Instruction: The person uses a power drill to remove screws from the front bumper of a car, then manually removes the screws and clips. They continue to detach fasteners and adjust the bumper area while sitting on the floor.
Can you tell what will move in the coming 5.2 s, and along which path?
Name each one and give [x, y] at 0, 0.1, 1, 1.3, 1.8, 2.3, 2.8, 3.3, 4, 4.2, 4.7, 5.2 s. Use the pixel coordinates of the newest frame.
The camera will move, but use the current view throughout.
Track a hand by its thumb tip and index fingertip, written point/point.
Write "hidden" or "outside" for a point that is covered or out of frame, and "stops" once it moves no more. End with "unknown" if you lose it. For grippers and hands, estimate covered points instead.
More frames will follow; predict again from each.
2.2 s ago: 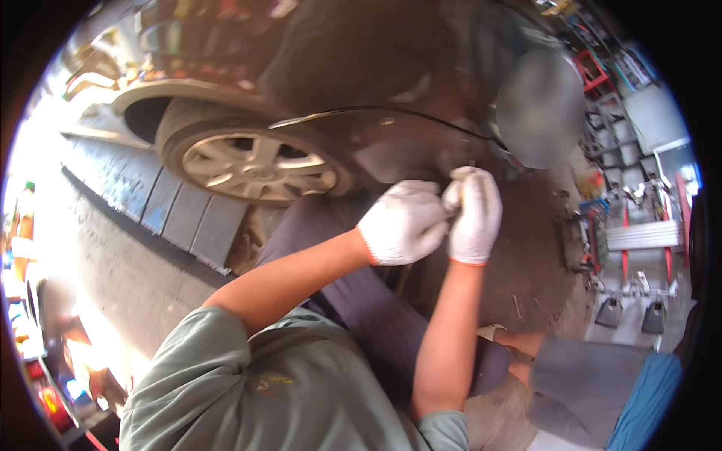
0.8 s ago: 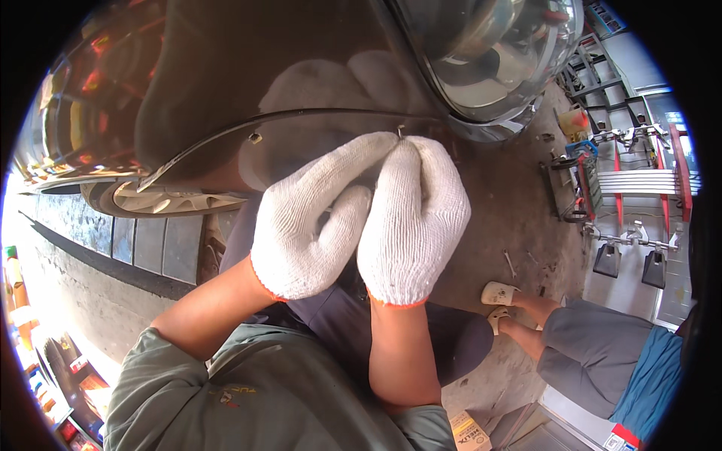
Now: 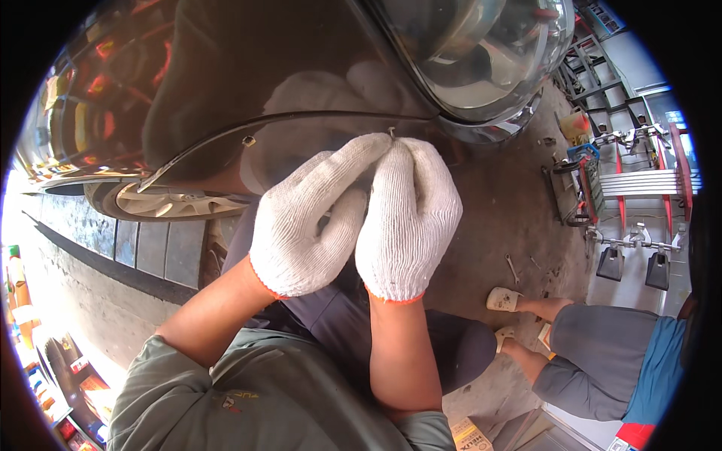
left hand: [350, 191]/[377, 139] [346, 189]/[376, 137] [350, 196]/[378, 135] [349, 200]/[374, 137] [343, 201]/[375, 138] [340, 200]/[371, 138] [328, 196]/[367, 140] [328, 195]/[365, 137] [312, 188]/[369, 137] [308, 186]/[379, 132] [315, 202]/[370, 135] [303, 202]/[374, 139]
right hand: [396, 147]/[383, 153] [396, 146]/[382, 150] [399, 144]/[389, 149] [396, 151]/[387, 154] [396, 146]/[388, 151] [391, 151]/[384, 150] [393, 147]/[383, 145] [389, 147]/[376, 150] [386, 146]/[366, 156] [389, 143]/[359, 152] [391, 147]/[374, 153] [392, 145]/[370, 156]

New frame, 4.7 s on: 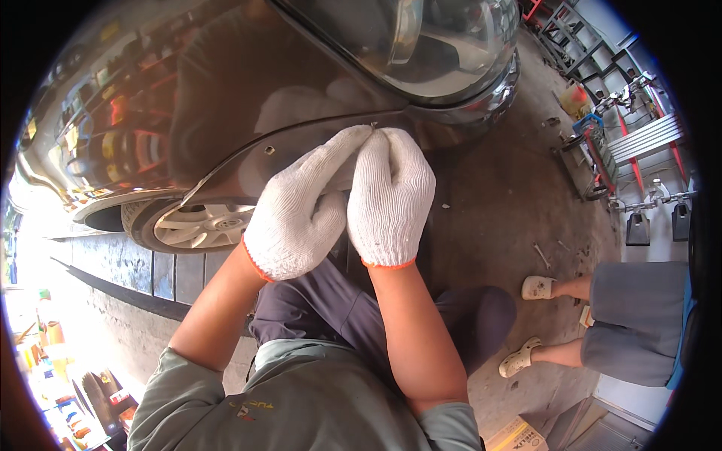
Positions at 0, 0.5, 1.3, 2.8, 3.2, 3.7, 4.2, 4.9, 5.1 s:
small yellow-handled screwdriver: [373, 129] [376, 129] [379, 127] [380, 128] [373, 128] [378, 129] [376, 127] [430, 141] [449, 187]
left hand: [326, 192]/[359, 130] [317, 192]/[362, 133] [326, 197]/[365, 129] [331, 206]/[367, 129] [328, 208]/[360, 131] [332, 210]/[363, 135] [333, 206]/[364, 132] [363, 202]/[377, 146] [356, 209]/[377, 173]
right hand: [377, 136]/[367, 146] [378, 135]/[365, 148] [379, 133]/[372, 141] [382, 134]/[373, 147] [376, 135]/[375, 145] [378, 138]/[376, 148] [379, 136]/[375, 146] [429, 149]/[406, 161] [467, 161]/[434, 164]

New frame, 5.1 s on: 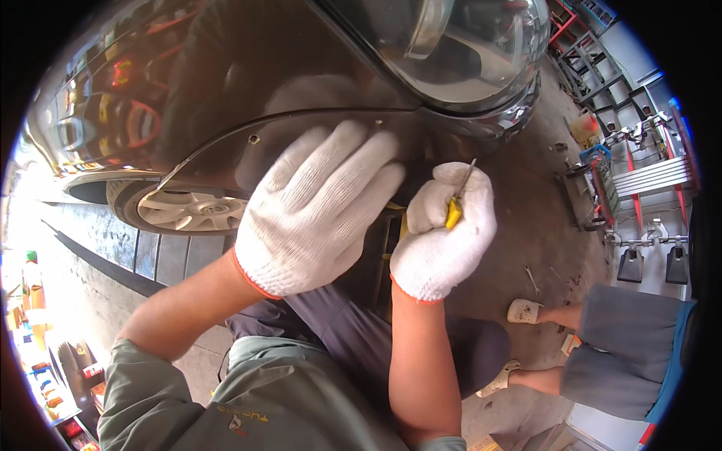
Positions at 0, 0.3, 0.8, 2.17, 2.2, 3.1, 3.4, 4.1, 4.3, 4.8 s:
small yellow-handled screwdriver: [457, 203] [470, 166] [385, 133] hidden hidden [390, 133] [398, 134] [397, 149] [400, 154] [390, 157]
left hand: [350, 213]/[379, 176] [331, 282]/[335, 271] [336, 166]/[363, 140] [312, 164]/[370, 127] [313, 164]/[375, 127] [303, 190]/[370, 139] [307, 187]/[374, 138] [301, 216]/[367, 159] [310, 224]/[373, 161] [292, 232]/[359, 166]
right hand: [481, 177]/[444, 175] [461, 177]/[439, 166] [388, 143]/[384, 143] [376, 140]/[359, 138] [385, 140]/[365, 138] [393, 141]/[385, 143] [398, 145]/[394, 141] [395, 160]/[392, 152] [393, 167]/[398, 158] [388, 171]/[387, 163]

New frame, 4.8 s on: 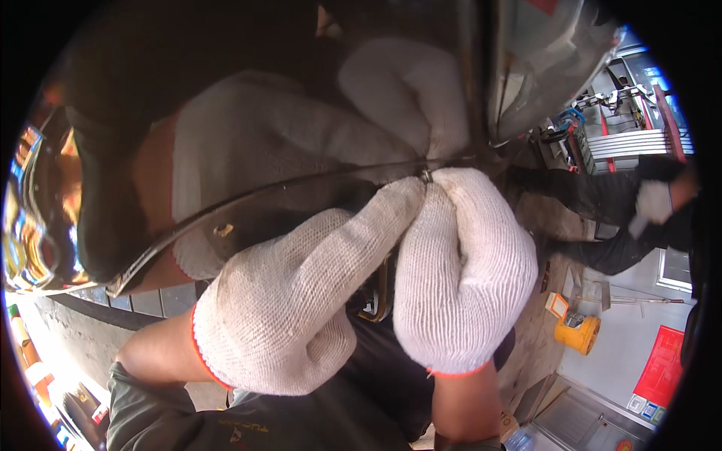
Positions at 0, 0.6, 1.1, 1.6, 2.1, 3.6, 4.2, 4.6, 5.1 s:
small yellow-handled screwdriver: [429, 178] [423, 129] [420, 137] [504, 203] [467, 198] [432, 135] [432, 128] [431, 133] [431, 139]
left hand: [305, 294]/[393, 196] [308, 246]/[400, 137] [300, 260]/[393, 143] [375, 235]/[391, 207] [365, 244]/[375, 237] [397, 256]/[401, 132] [382, 235]/[399, 129] [348, 219]/[413, 148] [345, 223]/[414, 139]
right hand: [429, 199]/[423, 185] [429, 144]/[423, 150] [420, 149]/[411, 150] [510, 186]/[488, 175] [454, 190]/[434, 174] [439, 153]/[434, 144] [418, 138]/[391, 148] [423, 168]/[393, 163] [424, 167]/[421, 150]

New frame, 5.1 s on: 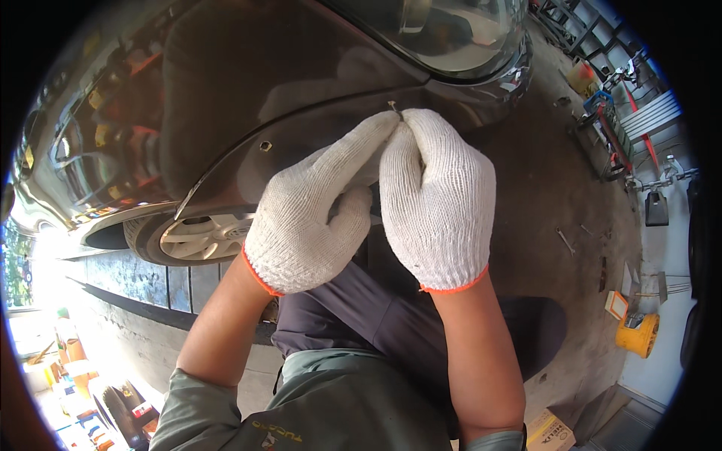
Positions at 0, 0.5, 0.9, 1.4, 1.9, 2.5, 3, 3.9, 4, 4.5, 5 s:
small yellow-handled screwdriver: [399, 115] [400, 108] [402, 106] [426, 115] [461, 159] [454, 268] [460, 279] [438, 128] [415, 119] [411, 118] [399, 111]
left hand: [348, 187]/[382, 116] [354, 190]/[382, 118] [288, 224]/[323, 190] [167, 196]/[169, 161] [181, 167]/[191, 134] [391, 177]/[416, 132] [344, 173]/[337, 112] [258, 158]/[211, 93] [257, 159]/[211, 99] [261, 159]/[206, 99] [256, 166]/[226, 100]
right hand: [397, 135]/[397, 126] [400, 127]/[401, 128] [410, 111]/[416, 118] [398, 116]/[418, 118] [432, 159]/[437, 164] [431, 274]/[442, 269] [461, 282]/[444, 280] [440, 134]/[425, 132] [424, 128]/[411, 127] [414, 135]/[401, 135] [404, 116]/[397, 124]

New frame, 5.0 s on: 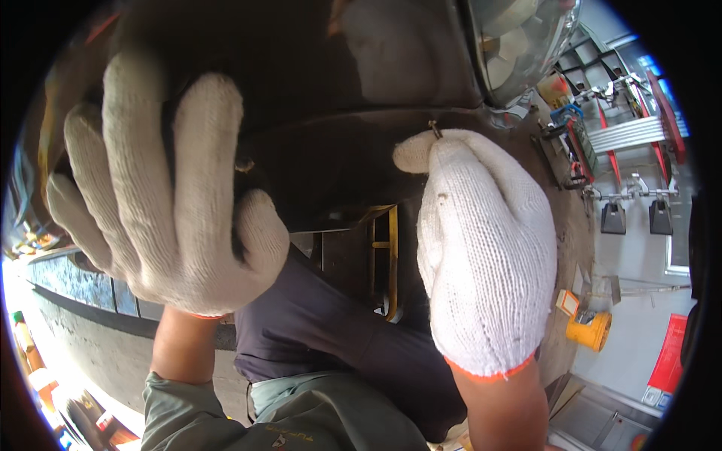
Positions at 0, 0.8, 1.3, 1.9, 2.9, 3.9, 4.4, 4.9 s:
small yellow-handled screwdriver: [437, 133] [430, 133] [435, 134] [439, 130] [475, 193] [571, 125] [544, 126] [512, 129]
left hand: [225, 185]/[189, 77] [225, 182]/[198, 77] [235, 181]/[209, 68] [232, 184]/[209, 72] [368, 213]/[427, 174] [405, 226]/[440, 178] [367, 240]/[414, 157] [427, 179]/[438, 167]
right hand: [448, 144]/[426, 147] [434, 144]/[403, 157] [437, 148]/[416, 160] [438, 144]/[429, 157] [472, 203]/[465, 202] [559, 130]/[546, 114] [602, 161]/[584, 129] [509, 136]/[509, 123]

